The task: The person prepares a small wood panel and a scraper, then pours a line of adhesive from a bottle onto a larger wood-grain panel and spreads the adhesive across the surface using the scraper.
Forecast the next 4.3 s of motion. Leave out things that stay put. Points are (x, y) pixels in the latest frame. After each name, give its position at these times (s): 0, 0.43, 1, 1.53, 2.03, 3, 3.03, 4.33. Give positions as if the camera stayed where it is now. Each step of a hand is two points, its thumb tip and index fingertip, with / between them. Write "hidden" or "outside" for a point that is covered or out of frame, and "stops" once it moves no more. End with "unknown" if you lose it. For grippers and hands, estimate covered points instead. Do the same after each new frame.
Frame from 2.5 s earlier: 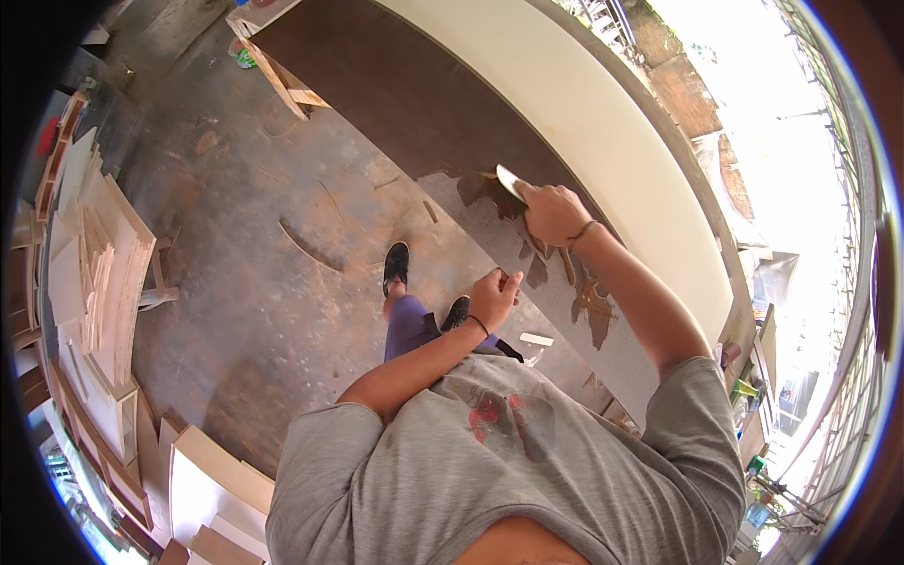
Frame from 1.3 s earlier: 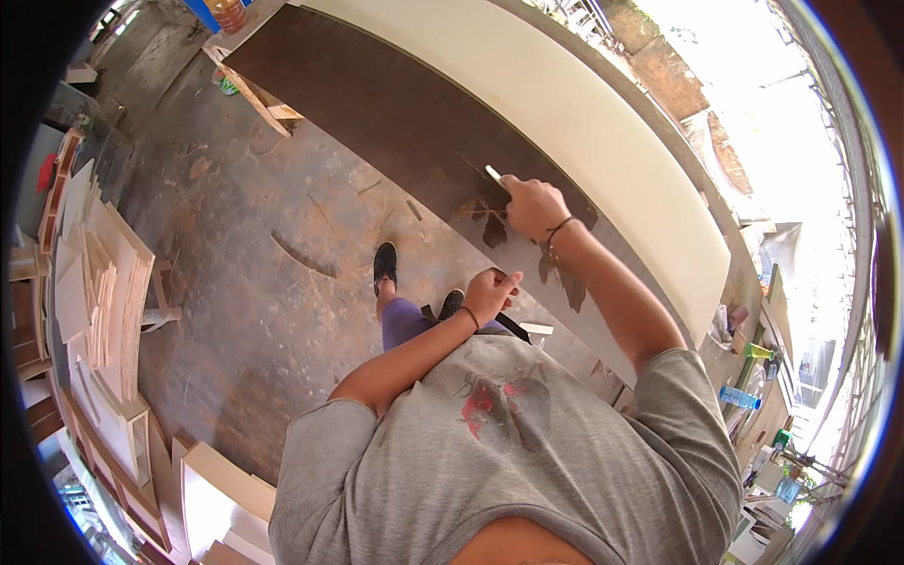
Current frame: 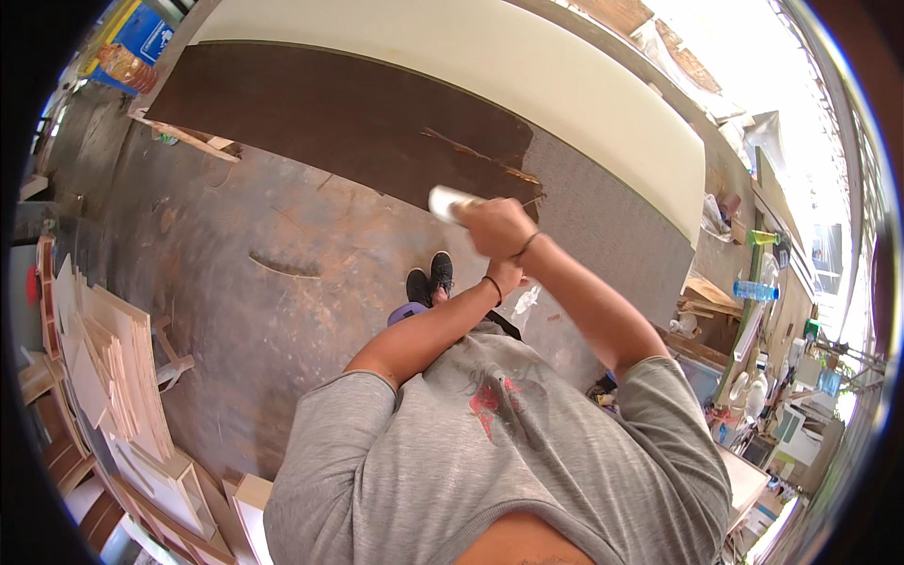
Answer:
white plastic scraper: (449, 203) (536, 178) (508, 200) (578, 196) (554, 236) (643, 260) (642, 261) (658, 242)
long dark brown laminate panel: (424, 141) (433, 143) (467, 155) (514, 186) (487, 172) (479, 166) (478, 157) (533, 154)
left hand: (532, 248)/(535, 256) (549, 255)/(545, 272) (560, 261)/(562, 271) (581, 274)/(582, 288) (594, 285)/(586, 284) (408, 194)/(432, 173) (413, 190)/(435, 170) (573, 241)/(562, 256)
right hand: (477, 226)/(468, 217) (554, 202)/(542, 186) (538, 226)/(531, 217) (594, 222)/(583, 210) (572, 261)/(558, 249) (647, 280)/(647, 266) (649, 281)/(648, 267) (667, 262)/(665, 244)

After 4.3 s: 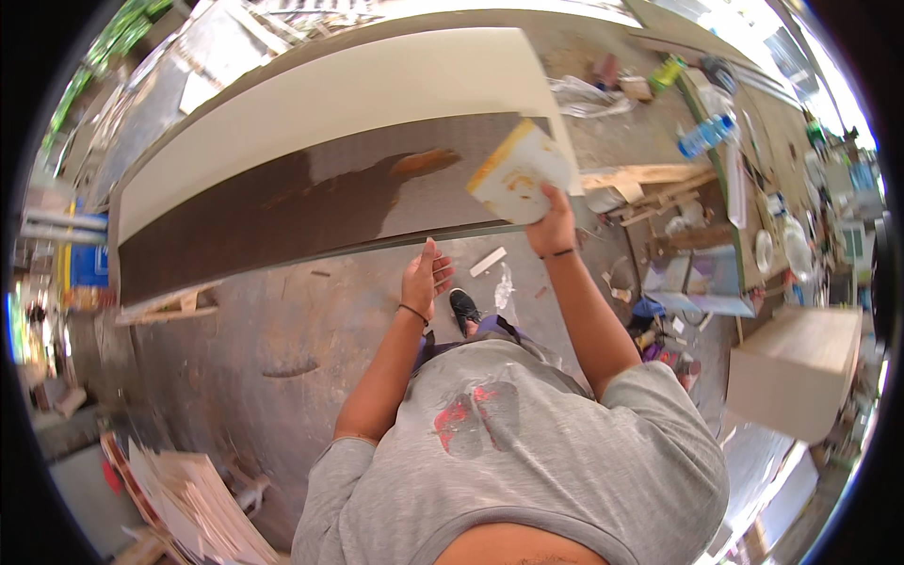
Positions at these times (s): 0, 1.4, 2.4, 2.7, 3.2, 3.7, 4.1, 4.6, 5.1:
white plastic scraper: (520, 174) (258, 228) (436, 189) (435, 178) (384, 280) (452, 237) (434, 263) (530, 202) (504, 194)
long dark brown laminate panel: (332, 198) (305, 227) (333, 207) (326, 206) (321, 213) (342, 212) (348, 209) (367, 201) (377, 203)
left hand: (421, 239)/(433, 255) (485, 228)/(496, 241) (503, 227)/(507, 239) (511, 225)/(516, 238) (517, 223)/(519, 235) (525, 225)/(521, 235) (539, 236)/(530, 232) (564, 229)/(568, 236) (571, 227)/(577, 240)
right hand: (542, 186)/(533, 168) (278, 212)/(259, 227) (463, 176)/(440, 191) (463, 184)/(449, 181) (418, 261)/(395, 264) (489, 232)/(459, 223) (470, 265)/(453, 265) (555, 219)/(526, 209) (529, 198)/(506, 202)

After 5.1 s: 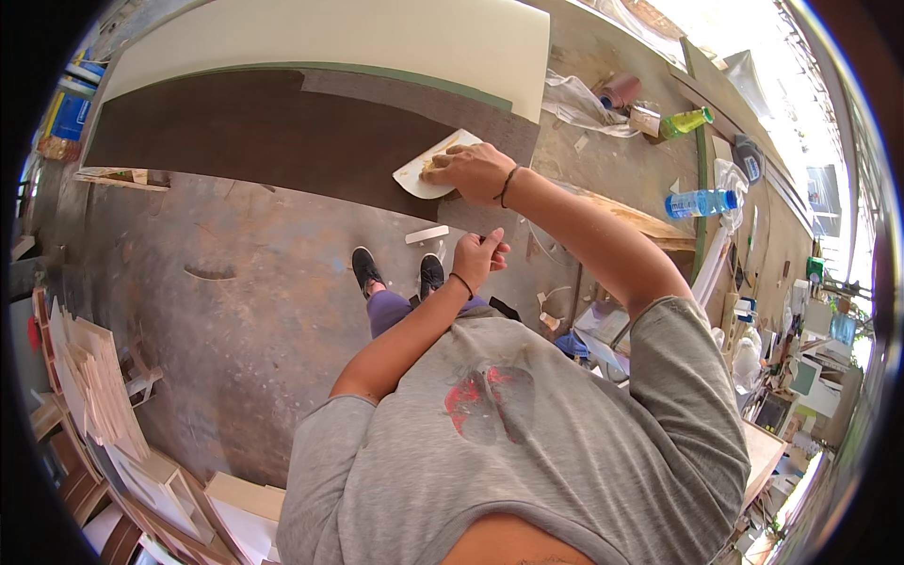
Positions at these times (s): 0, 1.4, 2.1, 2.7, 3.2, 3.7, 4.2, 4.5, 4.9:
white plastic scraper: (432, 167) (436, 169) (436, 192) (412, 258) (387, 162) (250, 152) (336, 175) (403, 184) (432, 194)
long dark brown laminate panel: (308, 134) (304, 128) (298, 133) (293, 132) (280, 127) (264, 124) (280, 135) (284, 135) (289, 134)
left hand: (499, 229)/(502, 246) (367, 213)/(377, 212) (366, 200)/(373, 205) (346, 214)/(356, 214) (311, 219)/(317, 210) (235, 202)/(266, 190) (241, 203)/(276, 188) (253, 207)/(282, 192) (353, 221)/(370, 215)
right hand: (458, 180)/(431, 176) (469, 196)/(448, 180) (467, 211)/(445, 195) (461, 265)/(426, 246) (390, 188)/(391, 177) (270, 150)/(259, 152) (359, 178)/(341, 186) (427, 194)/(404, 200) (473, 196)/(437, 198)

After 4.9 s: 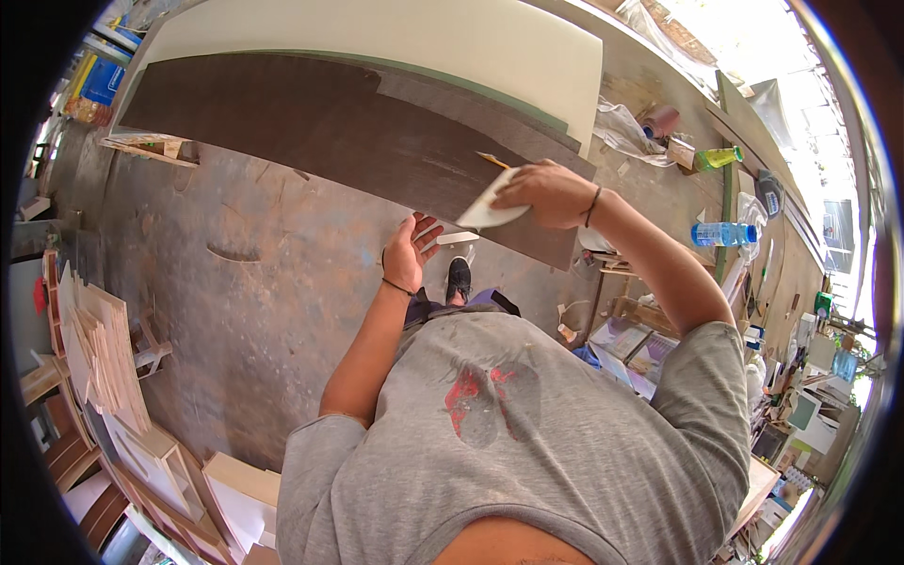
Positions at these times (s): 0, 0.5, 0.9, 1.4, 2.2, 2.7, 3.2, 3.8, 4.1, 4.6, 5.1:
white plastic scraper: (493, 202) (533, 174) (550, 154) (558, 180) (485, 297) (496, 264) (504, 215) (506, 255) (504, 248) (504, 270) (352, 363)
long dark brown laminate panel: (353, 124) (359, 127) (359, 127) (349, 136) (317, 218) (311, 201) (319, 174) (314, 166) (326, 160) (321, 167) (239, 265)
left hand: (409, 218)/(424, 214) (432, 223)/(440, 219) (447, 234)/(457, 228) (478, 257)/(474, 242) (361, 355)/(388, 327) (351, 352)/(378, 330) (377, 325)/(399, 309) (384, 317)/(412, 305) (397, 333)/(417, 324) (452, 376)/(454, 353) (360, 417)/(358, 381)
right hand: (531, 209)/(497, 207) (565, 193)/(546, 172) (563, 127)/(550, 127) (557, 155)/(557, 154) (495, 275)/(486, 275) (520, 250)/(501, 246) (533, 201)/(509, 196) (519, 233)/(508, 232) (520, 230)/(515, 224) (507, 249)/(506, 246) (361, 344)/(355, 342)

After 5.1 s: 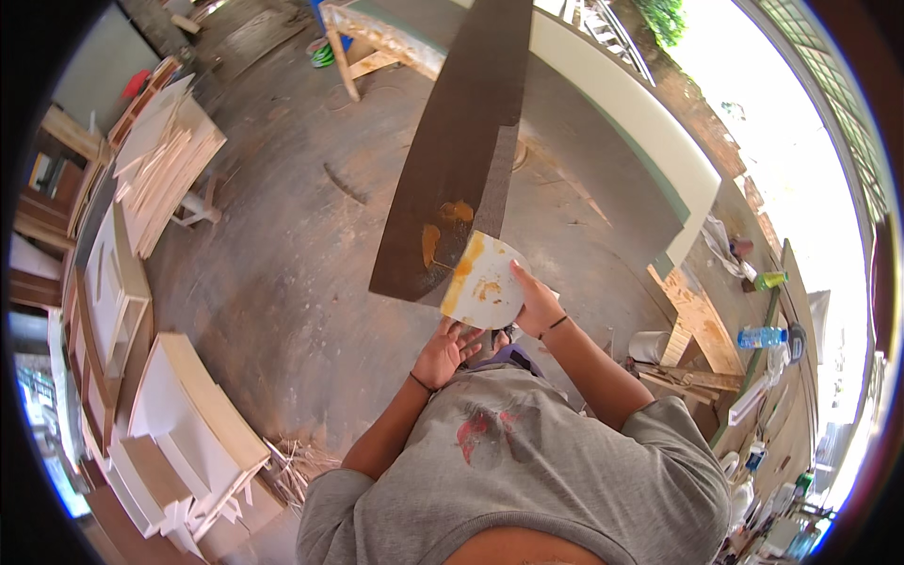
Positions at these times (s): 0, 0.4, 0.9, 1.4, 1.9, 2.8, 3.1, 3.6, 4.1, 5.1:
white plastic scraper: (484, 281) (423, 261) (376, 181) (356, 144) (356, 101) (419, 31) (428, 19) (416, 13) (379, 5) (424, 42)
long dark brown laminate panel: (463, 141) (428, 137) (412, 100) (418, 80) (457, 91) (470, 53) (468, 52) (453, 45) (443, 46) (443, 56)
left hand: (455, 334)/(464, 309) (394, 292)/(406, 278) (302, 258)/(310, 258) (272, 196)/(276, 200) (288, 100)/(291, 107) (378, 14)/(376, 21) (382, 22)/(382, 27) (358, 27)/(357, 28) stops
right hand: (515, 262)/(495, 268) (447, 239)/(431, 250) (398, 169)/(384, 178) (375, 136)/(367, 144) (371, 99)/(367, 104) (426, 30)/(427, 35) (426, 17)/(436, 23) (405, 20)/(412, 16) (380, 12)/(379, 5) (425, 46)/(419, 46)

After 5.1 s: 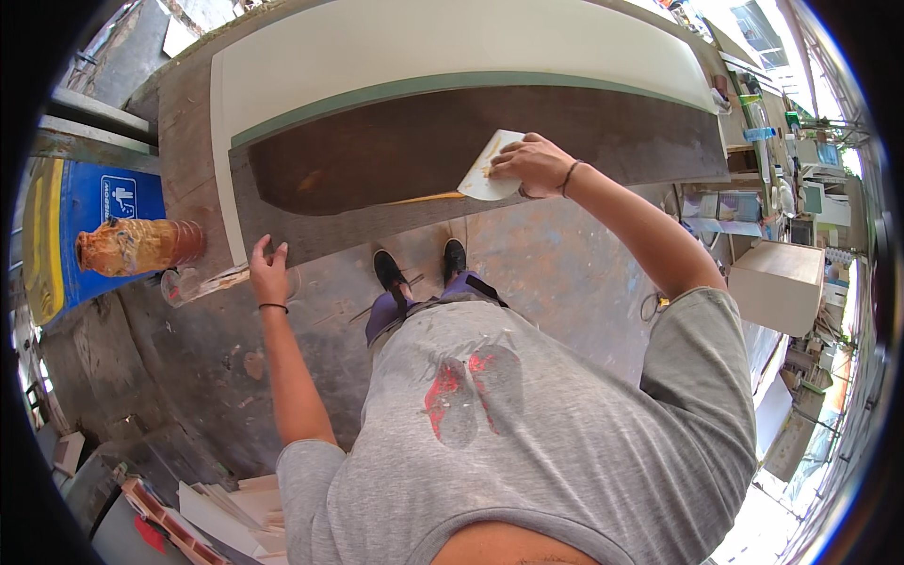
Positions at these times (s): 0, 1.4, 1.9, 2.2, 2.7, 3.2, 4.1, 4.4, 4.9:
white plastic scraper: (493, 167) (459, 234) (384, 276) (342, 226) (325, 227) (383, 188) (482, 134) (459, 129) (327, 164)
long dark brown laminate panel: (473, 144) (437, 156) (421, 153) (406, 157) (416, 151) (428, 148) (469, 155) (438, 155) (400, 159)
left hand: (282, 245)/(269, 236) (283, 247)/(274, 250) (288, 243)/(277, 248) (291, 242)/(281, 248) (292, 240)/(282, 247) (287, 242)/(283, 252) (278, 247)/(271, 258) (278, 251)/(277, 246) (280, 257)/(280, 258)
right hand: (521, 177)/(492, 177) (490, 247)/(457, 236) (417, 263)/(388, 256) (370, 239)/(355, 229) (342, 237)/(327, 216) (411, 208)/(401, 197) (501, 167)/(504, 154) (459, 153)/(464, 145) (336, 185)/(340, 170)

